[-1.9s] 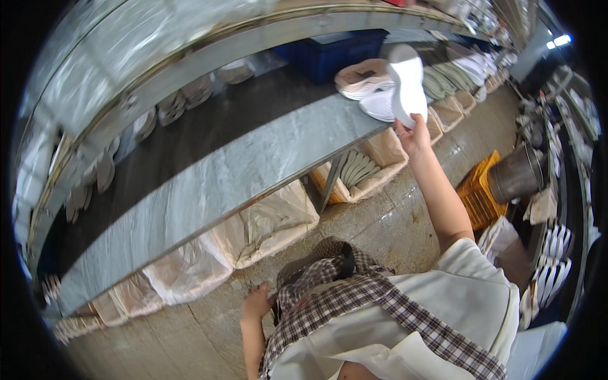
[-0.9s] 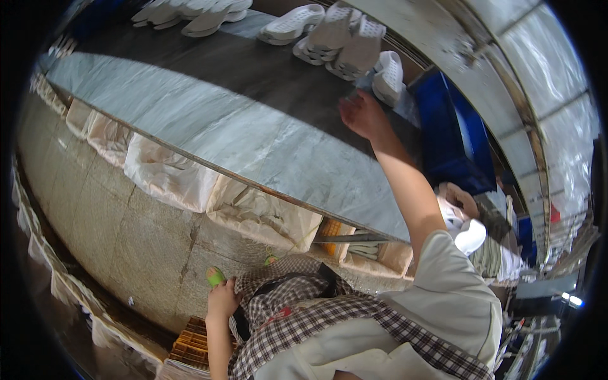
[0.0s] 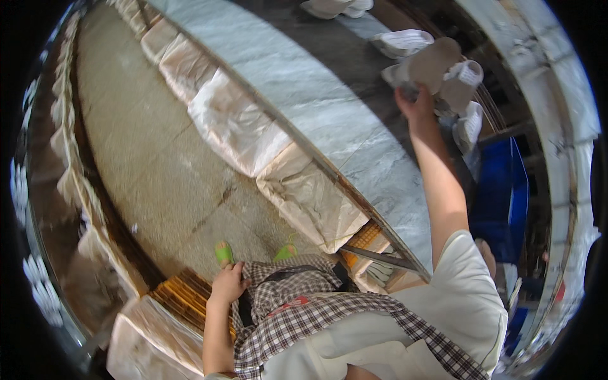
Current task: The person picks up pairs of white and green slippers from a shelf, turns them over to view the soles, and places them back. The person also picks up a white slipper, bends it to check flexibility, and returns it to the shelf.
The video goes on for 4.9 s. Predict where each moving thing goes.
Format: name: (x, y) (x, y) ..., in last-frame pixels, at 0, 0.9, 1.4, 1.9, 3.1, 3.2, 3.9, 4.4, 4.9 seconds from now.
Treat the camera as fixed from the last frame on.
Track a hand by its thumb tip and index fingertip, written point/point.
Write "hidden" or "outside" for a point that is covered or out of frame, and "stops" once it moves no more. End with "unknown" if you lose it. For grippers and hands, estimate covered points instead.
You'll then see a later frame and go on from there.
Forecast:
white sole with grey tread: (429, 65) (220, 179) (153, 212) (128, 227) (141, 238) (120, 252) (96, 283) (101, 281) (102, 286)
white sole with grey tread: (416, 71) (298, 174) (196, 212) (171, 221) (189, 229) (181, 237) (137, 273) (141, 266) (151, 260)
white sole with grey tread: (405, 75) (333, 175) (237, 213) (206, 219) (234, 227) (227, 233) (189, 244) (193, 243) (205, 242)
white perforated shoe sole: (394, 78) (351, 200) (270, 225) (241, 228) (275, 227) (274, 227) (258, 217) (261, 217) (271, 219)
left hand: (250, 280)/(242, 262) (280, 179)/(300, 154) (186, 179)/(225, 174) (156, 204)/(177, 191) (174, 192)/(210, 180) unknown
right hand: (416, 83)/(413, 80) (310, 264)/(358, 226) (271, 196)/(253, 182) (221, 236)/(260, 198) (248, 247)/(283, 202) (246, 247)/(284, 201) (250, 237)/(273, 195) (245, 237)/(277, 195) (239, 263)/(286, 202)

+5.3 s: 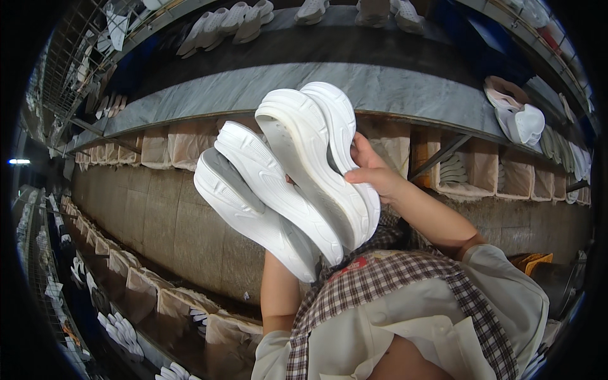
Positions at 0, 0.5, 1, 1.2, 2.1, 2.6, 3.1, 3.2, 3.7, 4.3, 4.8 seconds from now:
white sole with grey tread: (284, 182) (327, 142) (361, 112) (414, 91) (349, 152) (315, 183) (305, 189) (304, 189) (287, 177) (283, 182) (302, 176)
white sole with grey tread: (312, 165) (356, 135) (389, 113) (437, 98) (377, 161) (347, 184) (336, 189) (335, 188) (318, 169) (314, 164) (318, 125)
white sole with grey tread: (312, 166) (344, 154) (404, 112) (451, 102) (398, 164) (365, 190) (353, 193) (353, 192) (342, 158) (343, 148) (351, 118)
white perforated shoe sole: (344, 147) (370, 139) (430, 143) (480, 162) (466, 93) stops
right hand: (344, 175)/(338, 130) (372, 155)/(360, 125) (453, 134)/(446, 113) (503, 157)/(496, 135) (400, 139)/(375, 143) (370, 160)/(348, 174) (357, 161)/(336, 179) (356, 159)/(335, 178) (348, 152)/(339, 136) (346, 174)/(339, 140) (343, 192)/(336, 146)

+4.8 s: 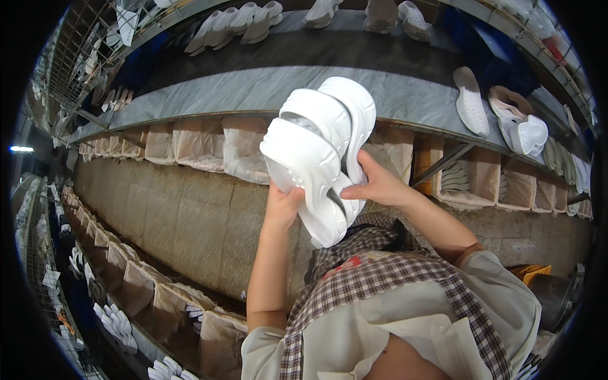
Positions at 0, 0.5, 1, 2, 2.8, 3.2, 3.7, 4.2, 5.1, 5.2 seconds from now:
white sole with grey tread: (303, 179) (298, 210) (292, 174) (262, 187) (250, 196) (250, 194) (267, 175) (338, 99) (349, 78) (349, 78)
white sole with grey tread: (321, 128) (316, 169) (333, 165) (323, 140) (331, 111) (334, 104) (352, 96) (398, 80) (384, 89) (377, 95)
white sole with grey tread: (354, 123) (357, 137) (363, 163) (360, 200) (345, 169) (350, 165) (363, 151) (404, 117) (396, 87) (396, 87)
left hand: (303, 184)/(291, 158) (298, 173)/(289, 153) (284, 172)/(298, 161) (241, 184)/(271, 159) (235, 190)/(253, 157) (235, 190)/(255, 159) (249, 176)/(269, 150) (336, 109)/(325, 96) (372, 120)/(340, 99) (367, 121)/(339, 101)
right hand: (343, 196)/(338, 150) (341, 180)/(344, 127) (368, 135)/(342, 146) (373, 142)/(341, 136) (373, 117)/(326, 118) (376, 112)/(330, 111) (388, 106)/(349, 102) (426, 96)/(404, 85) (420, 108)/(403, 90) (416, 112)/(396, 95)

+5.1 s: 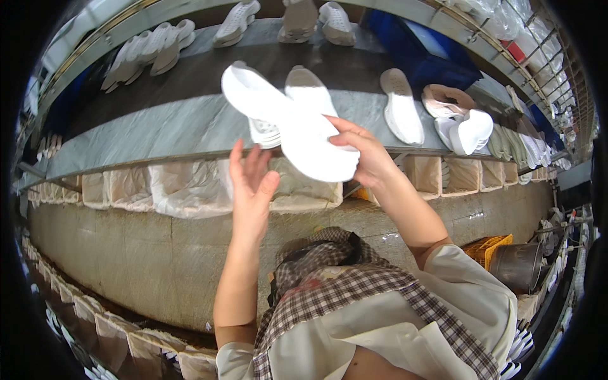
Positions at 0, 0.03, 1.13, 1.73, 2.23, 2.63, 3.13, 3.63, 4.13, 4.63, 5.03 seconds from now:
white sole with grey tread: (290, 123) (281, 133) (156, 261) (154, 261) (159, 267) (212, 225) (386, 272) (521, 285) (532, 287) (544, 279) (532, 269)
left hand: (273, 172)/(241, 143) (266, 177)/(239, 146) (183, 307)/(149, 232) (190, 306)/(150, 235) (181, 307)/(153, 232) (180, 275)/(216, 214) (374, 239)/(391, 272) (445, 240)/(446, 246) (483, 235)/(481, 239) (509, 226)/(507, 227) (509, 234)/(507, 234)
right hand: (335, 141)/(314, 119) (328, 149)/(306, 127) (241, 295)/(242, 291) (244, 290)/(247, 285) (248, 297)/(237, 296) (307, 230)/(279, 208) (421, 272)/(430, 259) (506, 304)/(504, 298) (518, 304)/(522, 295) (540, 283)/(538, 283) (531, 273)/(529, 275)

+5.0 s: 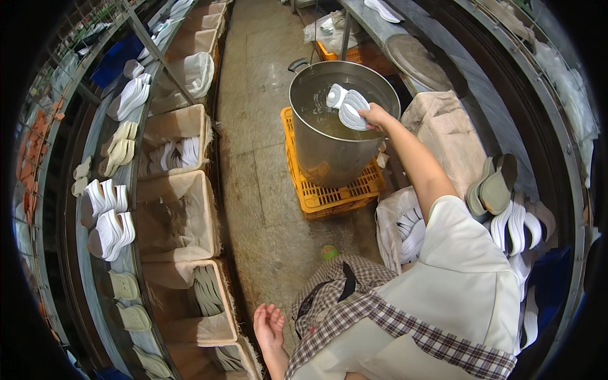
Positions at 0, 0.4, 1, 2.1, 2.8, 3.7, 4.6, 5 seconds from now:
white sole with grey tread: (349, 105) (345, 106) (341, 103) (231, 350) outside outside outside outside
left hand: (261, 310)/(263, 305) (268, 307)/(270, 303) (270, 315)/(272, 310) outside outside outside outside outside
right hand: (357, 113)/(359, 113) (355, 113)/(358, 115) (353, 109)/(360, 105) (240, 318)/(247, 324) (254, 359)/(262, 374) outside outside outside

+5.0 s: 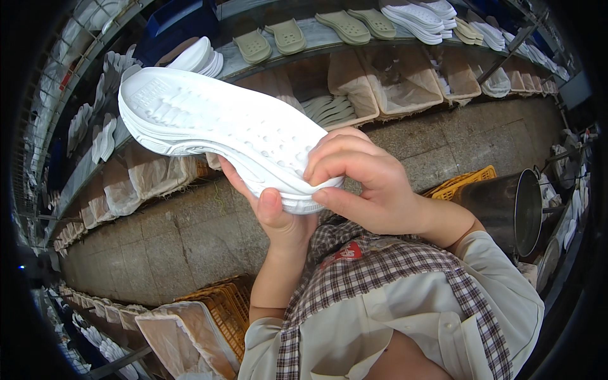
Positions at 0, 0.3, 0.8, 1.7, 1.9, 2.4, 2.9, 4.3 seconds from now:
white sole with grey tread: (231, 133) (233, 140) (238, 144) (256, 144) (264, 141) (260, 133) (248, 121) (152, 253)
left hand: (266, 194)/(231, 142) (264, 198)/(232, 146) (278, 202)/(228, 148) (253, 198)/(243, 142) (249, 196)/(249, 137) (256, 194)/(261, 137) (277, 189)/(250, 133) (148, 283)/(154, 248)
right hand: (322, 197)/(318, 181) (322, 198)/(316, 180) (330, 197)/(332, 185) (342, 186)/(327, 176) (341, 189)/(325, 169) (334, 200)/(333, 184) (348, 176)/(337, 177) (165, 238)/(155, 234)

